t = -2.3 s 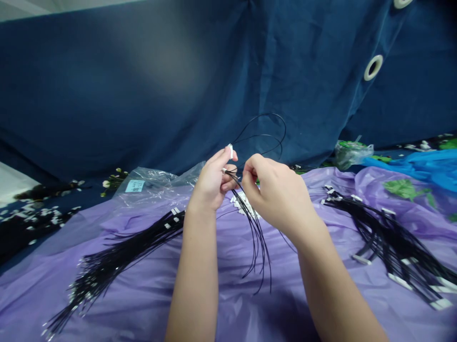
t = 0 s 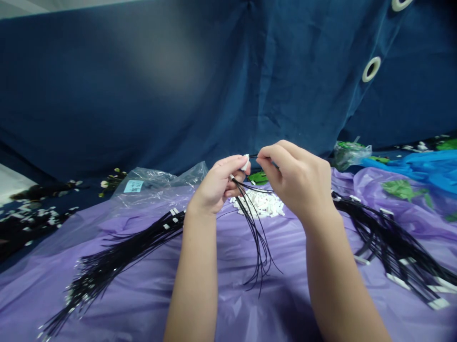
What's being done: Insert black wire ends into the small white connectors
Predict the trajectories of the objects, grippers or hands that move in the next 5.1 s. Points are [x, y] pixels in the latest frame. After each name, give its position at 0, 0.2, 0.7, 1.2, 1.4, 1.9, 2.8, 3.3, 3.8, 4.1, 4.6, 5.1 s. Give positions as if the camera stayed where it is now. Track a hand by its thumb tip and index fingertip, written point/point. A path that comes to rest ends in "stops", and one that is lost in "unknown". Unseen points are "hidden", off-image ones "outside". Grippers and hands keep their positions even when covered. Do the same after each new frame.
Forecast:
black wire harness: [261, 188] [261, 188] [260, 190] [270, 166] [269, 155] [271, 157] [280, 163] [278, 168] [274, 170] [274, 169] [274, 173] [261, 189]
black wire harness: [258, 234] [257, 236] [259, 238] [265, 230] [266, 230] [264, 230] [264, 228] [264, 223] [265, 224] [264, 224] [265, 226] [265, 228]
small white connector: [246, 161] [244, 163] [243, 161] [239, 157] [236, 155] [239, 156] [240, 155] [242, 149] [245, 150] [244, 150] [247, 154] [249, 157]
left hand: [250, 157]/[247, 173] [248, 159]/[244, 174] [248, 156]/[245, 170] [244, 154]/[243, 166] [240, 153]/[240, 165] [243, 153]/[241, 165] [246, 153]/[244, 166] [247, 149]/[246, 162] [252, 151]/[251, 163] [250, 151]/[250, 164] [251, 155]/[249, 167] [256, 157]/[250, 173]
right hand: [266, 154]/[261, 161] [264, 156]/[259, 161] [260, 158]/[257, 160] [266, 163]/[263, 163] [251, 185]/[255, 189] [254, 178]/[257, 186] [368, 120]/[343, 122] [273, 154]/[279, 160] [273, 158]/[275, 163] [274, 160]/[274, 162] [279, 155]/[275, 161] [266, 156]/[259, 161]

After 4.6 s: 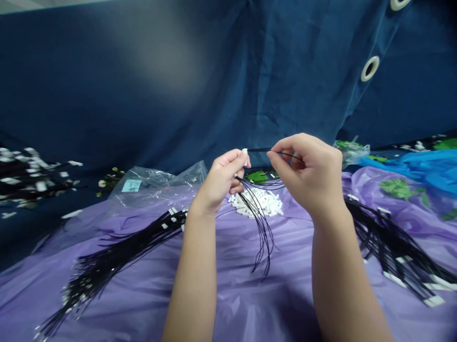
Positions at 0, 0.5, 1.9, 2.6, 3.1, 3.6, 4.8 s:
black wire harness: [271, 173] [259, 188] [267, 145] [269, 154] [272, 158] [280, 163] [260, 180]
black wire harness: [262, 225] [262, 228] [254, 222] [254, 219] [253, 218] [255, 223] [254, 225]
small white connector: [245, 153] [247, 157] [222, 148] [227, 146] [231, 147] [235, 154] [235, 157]
left hand: [249, 154]/[247, 167] [253, 156]/[248, 172] [224, 142]/[227, 156] [233, 147]/[233, 159] [236, 148]/[237, 158] [239, 150]/[239, 163] [240, 155]/[239, 168]
right hand: [276, 154]/[272, 160] [263, 155]/[257, 161] [248, 185]/[249, 190] [303, 127]/[287, 132] [324, 130]/[314, 120] [300, 144]/[295, 146] [265, 159]/[255, 157]

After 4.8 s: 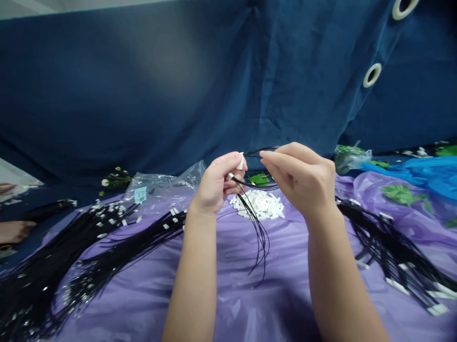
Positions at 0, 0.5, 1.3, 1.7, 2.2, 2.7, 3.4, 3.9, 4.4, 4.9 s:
black wire harness: [264, 182] [260, 191] [260, 160] [264, 150] [267, 158] [268, 162] [271, 161] [269, 161] [275, 167] [264, 167]
small white connector: [241, 160] [246, 159] [235, 159] [228, 157] [236, 160] [236, 160] [239, 156] [235, 153] [240, 155] [244, 156]
left hand: [245, 157]/[244, 170] [250, 160]/[247, 173] [238, 154]/[239, 164] [230, 154]/[234, 162] [239, 157]/[241, 166] [241, 157]/[240, 167] [244, 153]/[243, 165] [239, 153]/[238, 164] [246, 156]/[241, 167] [251, 155]/[247, 166]
right hand: [270, 162]/[260, 159] [265, 161]/[256, 168] [272, 170]/[265, 168] [249, 185]/[243, 183] [279, 147]/[277, 151] [280, 144]/[279, 148] [279, 143]/[276, 148] [344, 120]/[308, 129] [309, 141]/[318, 135] [278, 152]/[278, 148]

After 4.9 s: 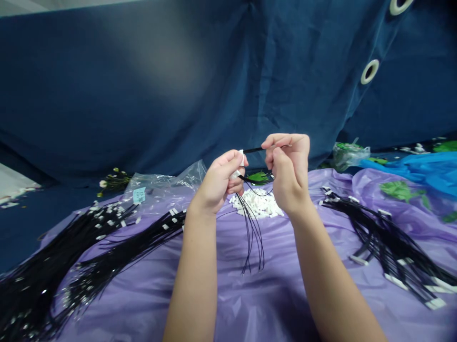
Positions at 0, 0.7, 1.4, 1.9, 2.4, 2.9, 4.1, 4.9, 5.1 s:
black wire harness: [261, 166] [263, 182] [262, 185] [261, 190] [264, 162] [267, 129] [278, 135] stops
black wire harness: [251, 228] [253, 225] [254, 226] [255, 229] [256, 228] [257, 232] [258, 232] [261, 227] [259, 227]
small white connector: [241, 155] [243, 153] [244, 153] [248, 158] [243, 156] [231, 153] [241, 155] [240, 156] [237, 155]
left hand: [248, 154]/[244, 165] [249, 150]/[249, 162] [251, 152]/[250, 164] [254, 157]/[251, 169] [246, 153]/[247, 164] [229, 153]/[229, 156] [239, 156]/[241, 158] [239, 155]/[244, 160] [237, 153]/[242, 159]
right hand: [275, 151]/[275, 146] [269, 156]/[260, 161] [269, 156]/[259, 161] [263, 157]/[258, 161] [263, 156]/[262, 148] [275, 140]/[263, 144] [294, 144]/[283, 141] [262, 163]/[264, 169] [260, 174]/[261, 172]

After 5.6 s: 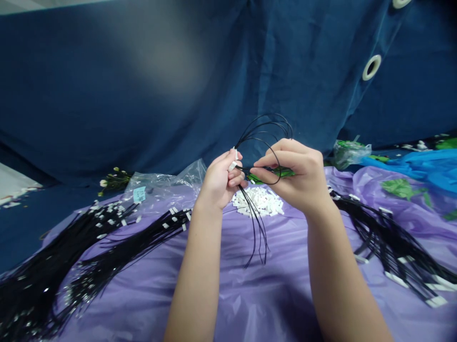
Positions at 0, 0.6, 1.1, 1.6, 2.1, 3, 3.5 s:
black wire harness: [278, 133] [266, 128] [272, 127] [279, 152] [270, 173] [290, 134] [224, 231]
black wire harness: [257, 222] [259, 216] [257, 226] [249, 228] [234, 244] [293, 318] [272, 274]
small white connector: [235, 152] [226, 148] [236, 148] [240, 160] [222, 170] [186, 171] [191, 248]
left hand: [237, 147]/[240, 157] [223, 147]/[227, 150] [234, 149]/[235, 154] [243, 158]/[244, 168] [223, 168]/[226, 181] [192, 163]/[209, 183] [203, 248]/[204, 242]
right hand: [256, 168]/[257, 171] [263, 159]/[265, 161] [279, 141]/[274, 136] [272, 156]/[277, 129] [253, 178]/[252, 172] outside/[279, 297] [329, 318]/[320, 302]

